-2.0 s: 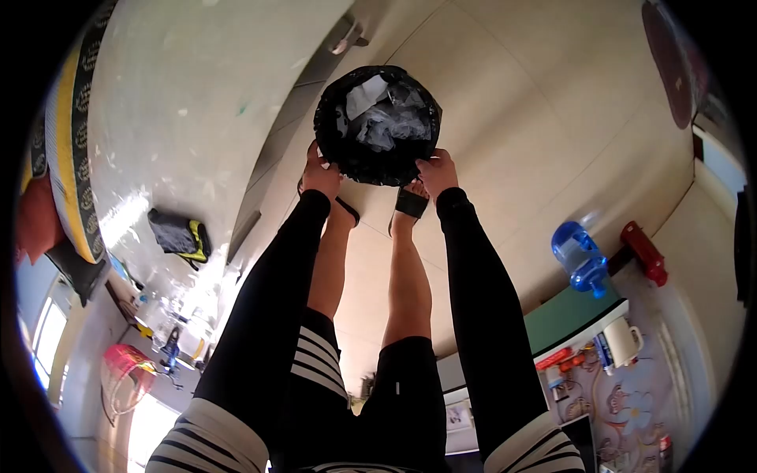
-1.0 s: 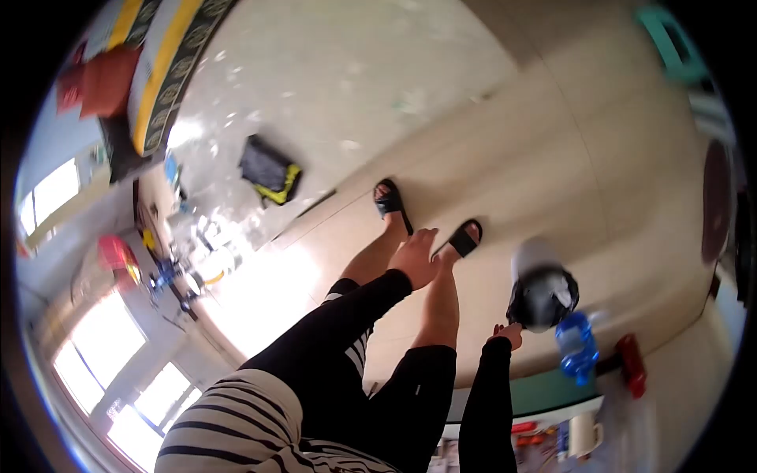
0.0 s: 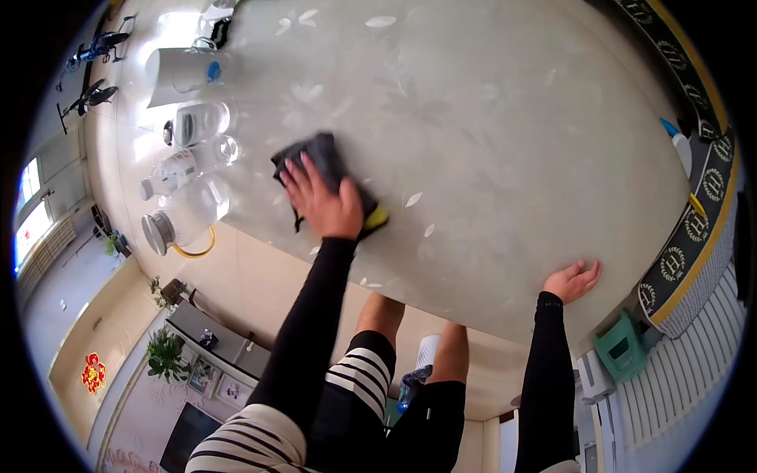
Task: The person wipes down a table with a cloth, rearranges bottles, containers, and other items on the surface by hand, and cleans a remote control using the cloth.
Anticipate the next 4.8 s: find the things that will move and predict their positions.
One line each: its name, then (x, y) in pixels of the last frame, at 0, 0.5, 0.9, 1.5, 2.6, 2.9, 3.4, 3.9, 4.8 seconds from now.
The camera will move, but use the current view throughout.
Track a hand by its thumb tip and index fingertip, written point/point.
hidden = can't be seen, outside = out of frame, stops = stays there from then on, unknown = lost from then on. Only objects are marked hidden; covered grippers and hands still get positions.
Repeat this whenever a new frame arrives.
gray and yellow cloth: (328, 186) (427, 166) (531, 115) (578, 74) (521, 239) (633, 184) (629, 241) (650, 232) (512, 304)
left hand: (343, 183)/(309, 154) (423, 182)/(443, 150) (537, 139)/(549, 94) (586, 90)/(592, 53) (524, 277)/(554, 252) (637, 207)/(651, 187) (620, 251)/(634, 242) (648, 260)/(662, 247) (505, 321)/(526, 315)
right hand: (582, 261)/(598, 260) (583, 259)/(598, 259) (583, 260)/(598, 261) (584, 258)/(598, 258) (567, 289)/(584, 270) (654, 203)/(662, 188) (628, 249)/(649, 244) (658, 276)/(671, 270) (589, 359)/(602, 351)

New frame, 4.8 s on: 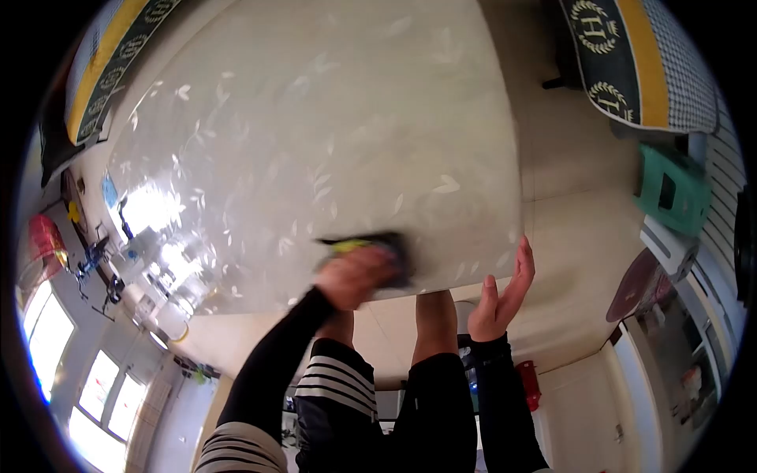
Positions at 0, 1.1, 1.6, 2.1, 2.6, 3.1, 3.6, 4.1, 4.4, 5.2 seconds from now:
gray and yellow cloth: (370, 259) (219, 284) (350, 289) (517, 346) (332, 267) (189, 295) (202, 278) (174, 266) (193, 285) (121, 172)
left hand: (361, 282)/(384, 262) (227, 287)/(214, 278) (387, 285)/(369, 273) (522, 323)/(535, 316) (379, 272)/(362, 245) (202, 291)/(187, 278) (219, 284)/(201, 268) (183, 251)/(169, 245) (209, 278)/(195, 275) (123, 161)/(114, 166)
right hand: (493, 274)/(524, 244) (225, 320)/(211, 297) (376, 322)/(346, 302) (550, 349)/(562, 330) (354, 313)/(361, 285) (219, 235)/(217, 211) (208, 210)/(204, 189) (196, 208)/(189, 186) (180, 152)/(172, 129) (171, 158)/(170, 130)

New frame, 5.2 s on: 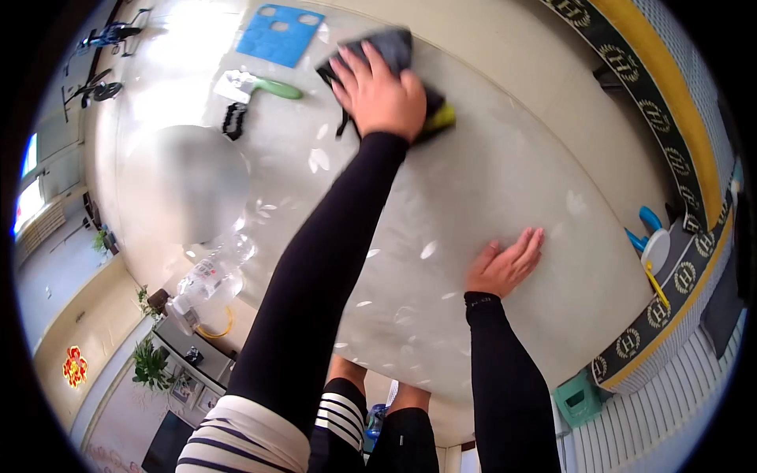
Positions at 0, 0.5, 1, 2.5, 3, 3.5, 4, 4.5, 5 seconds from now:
gray and yellow cloth: (384, 83) (395, 107) (460, 140) (300, 308) (395, 360) (361, 335) stops
glass pitcher with steel lid and yellow handle: (199, 307) (199, 307) (199, 307) (199, 307) (199, 307) (199, 307) (198, 300) (191, 323) (198, 305)
left hand: (401, 74)/(367, 43) (408, 106)/(395, 65) (459, 156)/(476, 120) (296, 333)/(295, 317) (392, 388)/(383, 365) (290, 358)/(275, 339) (222, 327)/(230, 320) (208, 352)/(215, 352) (209, 328)/(223, 330)
right hand: (498, 240)/(532, 228) (497, 240)/(532, 229) (493, 247)/(529, 231) (417, 398)/(429, 377) (421, 418)/(431, 399) (347, 395)/(349, 381) (212, 332)/(221, 324) (207, 365)/(213, 346) (222, 335)/(231, 325)

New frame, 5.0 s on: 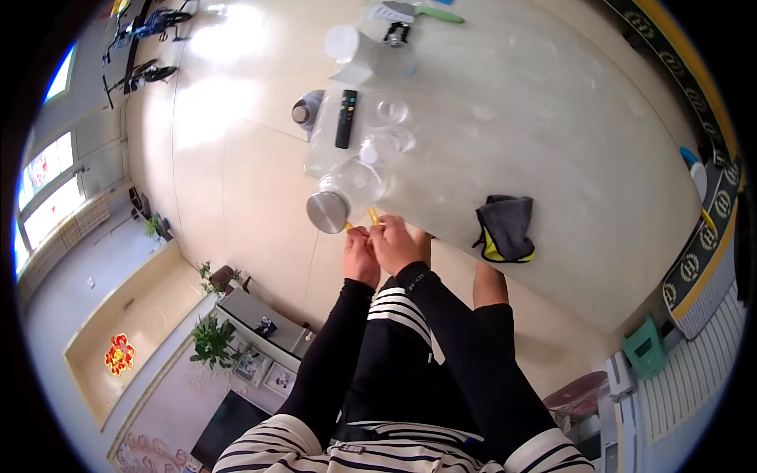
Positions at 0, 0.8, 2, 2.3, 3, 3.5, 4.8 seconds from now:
glass pitcher with steel lid and yellow handle: (344, 199) (329, 230) (607, 267) stops
clear plastic water bottle: (383, 147) (383, 147) (383, 147) (383, 147) (419, 164) (630, 236) (633, 230)
left hand: (349, 229)/(366, 231) (324, 267)/(334, 268) (589, 294)/(587, 288) (561, 279)/(554, 262) (434, 177)/(410, 153) (625, 248)/(637, 220) (400, 128)/(378, 98)
right hand: (373, 228)/(379, 222) (377, 241)/(384, 232) (593, 294)/(584, 283) (578, 304)/(570, 301) (406, 185)/(441, 151) (619, 252)/(624, 248) (394, 109)/(406, 102)

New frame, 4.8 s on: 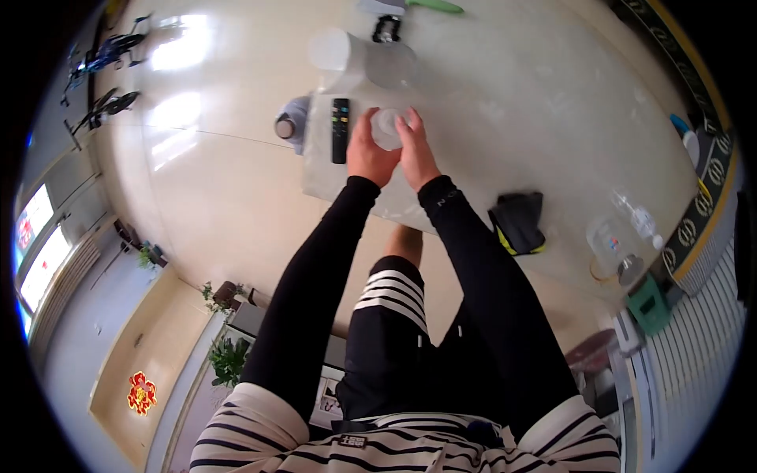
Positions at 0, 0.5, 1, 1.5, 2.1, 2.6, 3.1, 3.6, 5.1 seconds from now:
clear ribbed glass: (388, 128) (560, 199) (596, 211) (596, 211) (596, 211) (596, 211) (596, 211) (596, 211) hidden
clear glass mug: (392, 65) (392, 65) (392, 65) (392, 65) (453, 84) (623, 174) stops
white toilet paper roll: (338, 57) (338, 57) (338, 57) (338, 57) (338, 57) (338, 57) (338, 57) (349, 49) (595, 177)
left hand: (406, 141)/(376, 109) (560, 217)/(567, 181) (590, 224)/(599, 190) (424, 108)/(359, 85) (468, 108)/(430, 64) (621, 195)/(623, 151) (585, 156)/(590, 113) (369, 61)/(318, 23) (350, 142)/(323, 128)
right hand: (398, 123)/(406, 108) (557, 218)/(570, 205) (586, 228)/(584, 221) (466, 128)/(474, 105) (459, 104)/(477, 89) (617, 197)/(608, 182) (592, 191)/(577, 175) (368, 57)/(363, 47) (501, 194)/(499, 188)

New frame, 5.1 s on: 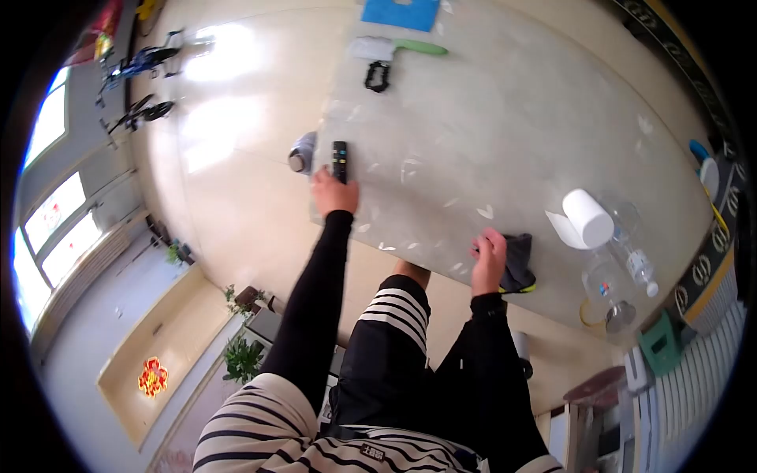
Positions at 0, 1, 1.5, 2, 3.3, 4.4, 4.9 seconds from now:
black remote control: (341, 166) (572, 166) stops
black wristwatch: (377, 77) (377, 77) (380, 71) (559, 151) hidden (557, 158) (557, 158)
knife with green handle: (396, 47) (396, 47) (396, 47) (396, 47) (632, 158) (616, 146) (616, 146)
blue plastic cutting board: (400, 12) (400, 12) (400, 12) (400, 12) (400, 12) outside (620, 118)
left hand: (349, 181)/(326, 167) (557, 175)/(545, 156) (386, 83)/(381, 86) (546, 155)/(548, 149) (614, 140)/(597, 120) (427, 2)/outside (595, 115)/(587, 101)
right hand: (483, 237)/(485, 229) (506, 260)/(507, 255) (442, 182)/(444, 180) (464, 213)/(468, 205) (502, 244)/(501, 242) (486, 63)/(482, 70) (635, 132)/(636, 141)

